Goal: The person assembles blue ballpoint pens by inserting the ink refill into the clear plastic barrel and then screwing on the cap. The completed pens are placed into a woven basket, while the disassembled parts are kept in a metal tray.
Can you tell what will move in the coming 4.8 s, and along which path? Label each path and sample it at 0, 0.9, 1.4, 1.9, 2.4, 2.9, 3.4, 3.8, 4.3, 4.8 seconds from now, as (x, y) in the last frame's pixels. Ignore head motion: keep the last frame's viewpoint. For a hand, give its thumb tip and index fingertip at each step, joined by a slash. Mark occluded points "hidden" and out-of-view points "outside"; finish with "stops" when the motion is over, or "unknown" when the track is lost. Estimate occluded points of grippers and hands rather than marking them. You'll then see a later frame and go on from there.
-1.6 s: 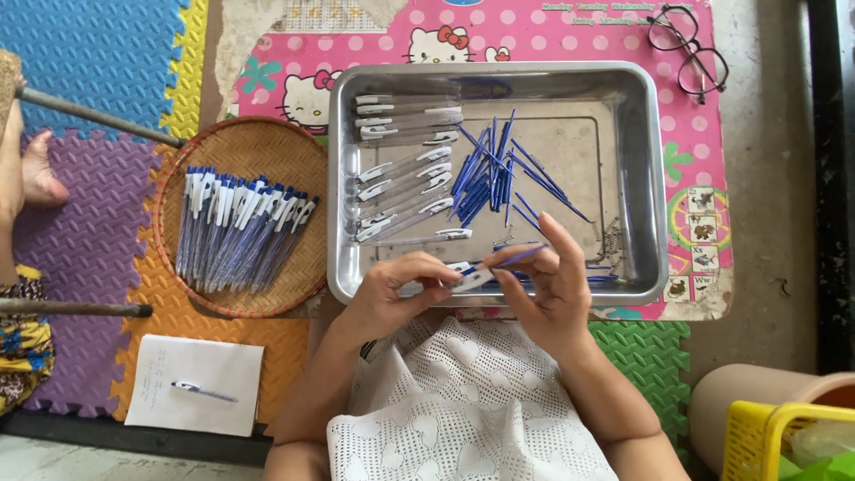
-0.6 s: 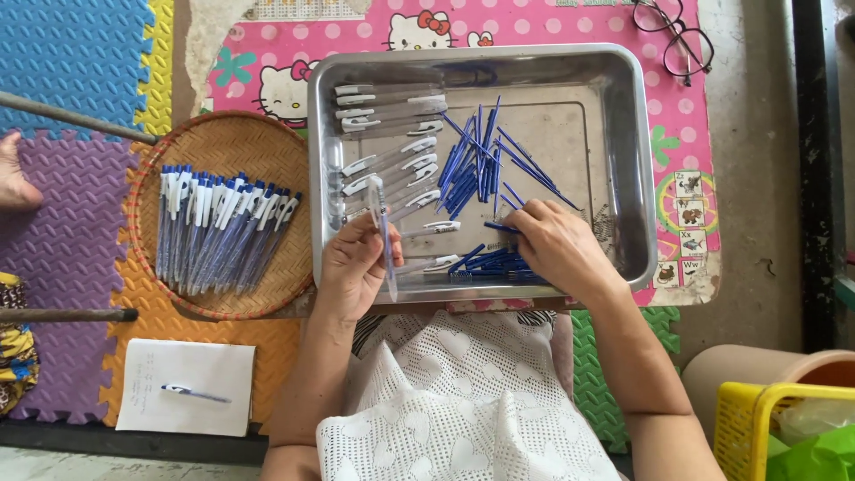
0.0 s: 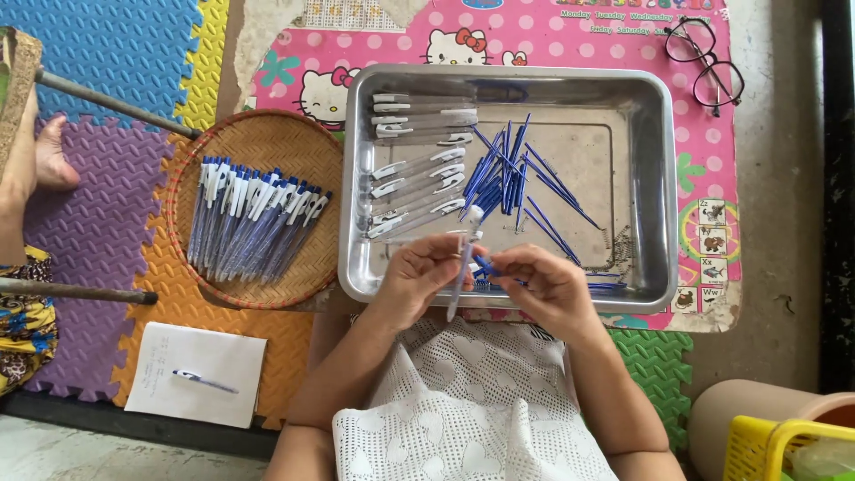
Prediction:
clear pen barrel with white clip: (464, 262) (508, 307) (515, 304) (513, 305) (519, 311) (520, 313) (517, 310) (524, 276) (516, 281) (506, 300)
blue pen cap plunger: (486, 265) (541, 269) (595, 267) (571, 266) (570, 265) (571, 267) (564, 254) (559, 243) (562, 248) (565, 252)
left hand: (454, 265)/(464, 238) (495, 314)/(511, 293) (495, 317)/(508, 295) (497, 322)/(513, 296) (509, 334)/(525, 301) (510, 337)/(528, 305) (514, 332)/(527, 297) (511, 309)/(518, 283) (499, 288)/(505, 272) (500, 307)/(506, 290)
right hand: (504, 285)/(497, 260) (552, 275)/(539, 258) (626, 265)/(611, 254) (560, 273)/(546, 269) (581, 283)/(556, 240) (586, 267)/(568, 257) (570, 278)/(548, 258) (513, 283)/(528, 224) (582, 255)/(532, 267) (589, 292)/(559, 303)

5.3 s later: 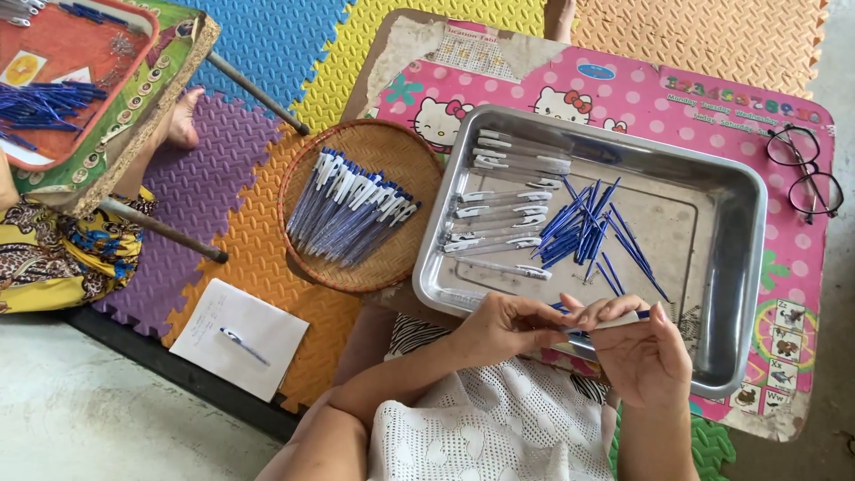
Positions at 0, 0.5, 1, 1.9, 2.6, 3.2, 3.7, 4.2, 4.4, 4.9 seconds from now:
clear pen barrel with white clip: (585, 326) (581, 328) (586, 326) (585, 318) (309, 196) hidden hidden hidden hidden hidden
blue pen cap plunger: (644, 314) hidden hidden (628, 301) hidden hidden hidden hidden hidden hidden
left hand: (560, 345)/(574, 323) (562, 344)/(573, 325) (565, 340)/(572, 321) (561, 343)/(564, 328) (337, 213)/(327, 199) (451, 237)/(455, 230) (542, 314)/(540, 299) (560, 296)/(563, 284) (565, 286)/(568, 283) (541, 315)/(549, 304)
right hand: (648, 310)/(606, 325) (645, 310)/(600, 321) (646, 309)/(610, 334) (568, 324)/(576, 280) (640, 318)/(649, 283) (655, 314)/(660, 288) (660, 315)/(662, 292) (656, 314)/(656, 291) (650, 308)/(653, 285) (622, 309)/(621, 296)

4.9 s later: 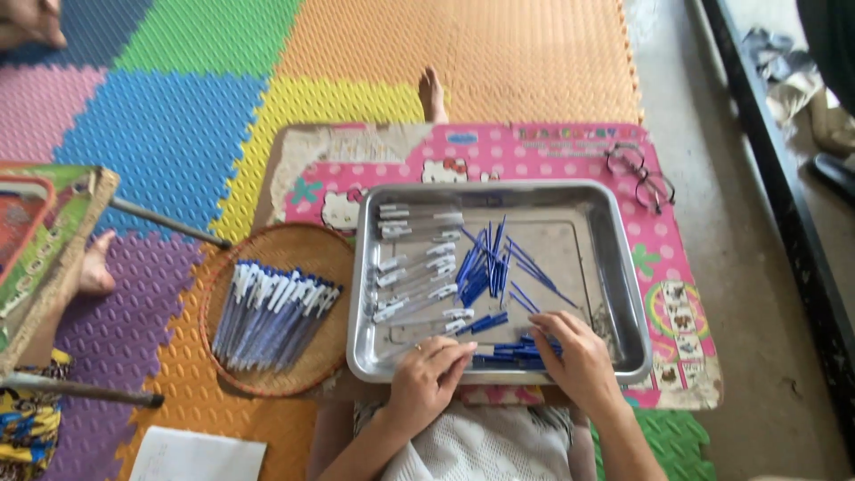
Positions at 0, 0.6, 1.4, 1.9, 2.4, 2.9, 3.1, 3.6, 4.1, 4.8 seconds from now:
blue ink refill: hidden (516, 285) (585, 291) (570, 307) (529, 305) (575, 292) (570, 294) (562, 298) (528, 316) hidden
clear pen barrel with white clip: hidden hidden hidden hidden hidden (424, 282) (426, 275) (457, 300) (468, 330) (481, 254)
left hand: (469, 359)/(473, 347) (468, 341)/(474, 330) (470, 317)/(474, 302) (486, 322)/(487, 312) (491, 326)/(494, 302) (416, 295)/(423, 281) (410, 289)/(423, 275) (446, 306)/(461, 292) (466, 338)/(482, 323) (479, 272)/(479, 257)
right hand: (536, 331)/(533, 320) (532, 298)/(523, 283) (586, 295)/(600, 280) (576, 314)/(592, 298) (545, 310)/(543, 298) (581, 299)/(578, 289) (578, 300)/(574, 288) (570, 305)/(578, 295) (518, 327)/(522, 297) (359, 424)/(334, 384)

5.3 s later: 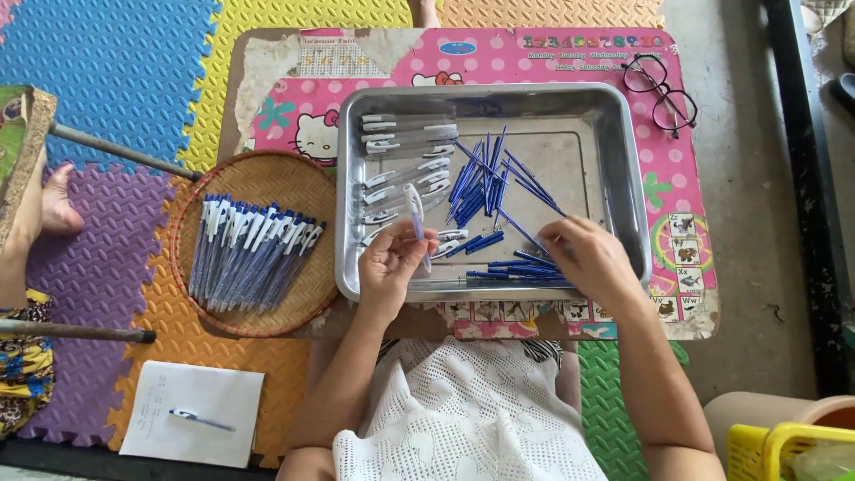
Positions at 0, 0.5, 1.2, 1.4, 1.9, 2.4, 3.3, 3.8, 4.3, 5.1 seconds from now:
clear pen barrel with white clip: (418, 227) (427, 232) (425, 230) (431, 233) (450, 244) (478, 266) (505, 297) (509, 285) (506, 264) (504, 259)
blue pen cap plunger: hidden (536, 232) (527, 236) (517, 248) (522, 264) (525, 273) (563, 245) (542, 228) (528, 213) (524, 226)
left hand: (423, 245)/(420, 224) (430, 249)/(429, 224) (425, 252)/(429, 222) (438, 257)/(440, 223) (478, 270)/(481, 258) (501, 294)/(505, 288) (494, 317)/(524, 306) (502, 312)/(531, 299) (496, 300)/(532, 284) (492, 286)/(512, 264)
right hand: (548, 239)/(542, 230) (545, 246)/(537, 228) (532, 257)/(520, 236) (525, 271)/(515, 251) (501, 282)/(499, 272) (529, 277)/(521, 262) (573, 240)/(566, 231) (523, 244)/(518, 242) (557, 223)/(531, 199) (484, 275)/(479, 223)

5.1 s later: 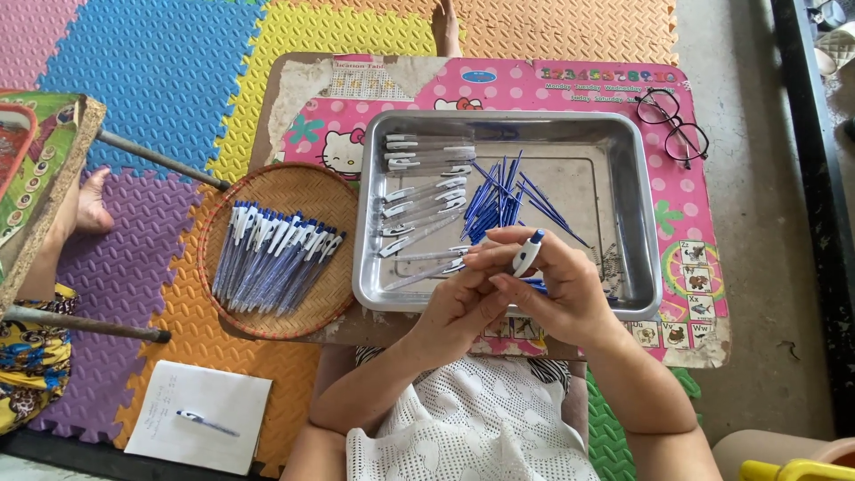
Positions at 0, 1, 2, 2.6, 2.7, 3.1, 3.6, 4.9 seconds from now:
clear pen barrel with white clip: (517, 267) (504, 305) hidden hidden hidden hidden hidden hidden
blue pen cap plunger: (537, 237) (534, 279) hidden hidden hidden hidden hidden hidden
blue ink refill: hidden (540, 238) (540, 238) (540, 238) (540, 238) (540, 238) (540, 236) (572, 266)
left hand: (504, 294)/(524, 273) (485, 324)/(504, 295) (361, 219)/(363, 196) (466, 232)/(458, 225) (466, 227)/(458, 224) (490, 225)/(485, 212) (510, 247)/(502, 240) (524, 267)/(531, 256)
right hand: (498, 280)/(494, 231) (499, 313)/(498, 256) (586, 258)/(598, 224) (587, 262)/(594, 230) (588, 262)/(592, 230) (586, 263)/(587, 235) (564, 246)/(562, 227) (562, 267)/(557, 261)

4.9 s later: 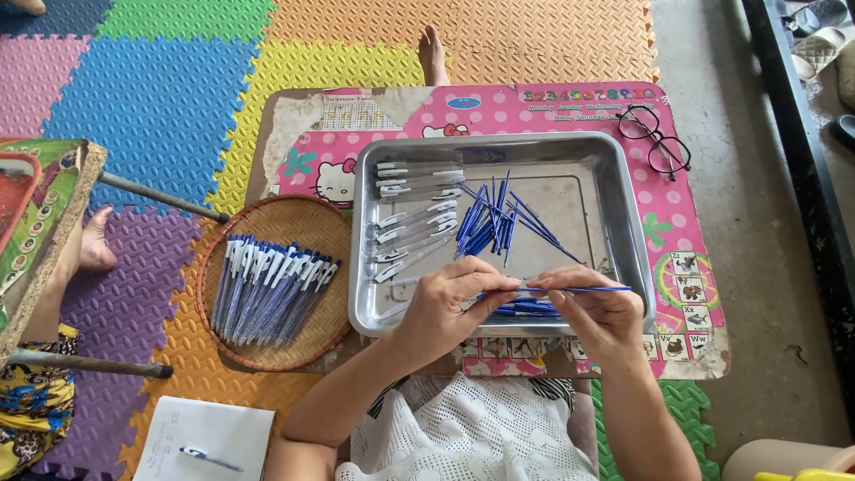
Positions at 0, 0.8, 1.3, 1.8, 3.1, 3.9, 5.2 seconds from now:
blue ink refill: (561, 290) (607, 264) (578, 284) (548, 296) hidden hidden hidden
clear pen barrel with white clip: hidden (421, 277) (436, 278) (456, 301) (414, 286) stops
left hand: (513, 295)/(519, 283) (433, 280)/(435, 265) (439, 296)/(434, 285) (457, 304)/(459, 295) (412, 288)/(418, 257) (412, 293)/(419, 264) (417, 291)/(427, 262)
right hand: (551, 292)/(546, 286) (618, 278)/(607, 268) (584, 285)/(569, 275) (532, 299)/(520, 292) (477, 273)/(473, 266) (499, 403)/(481, 396) (544, 253)/(535, 239)

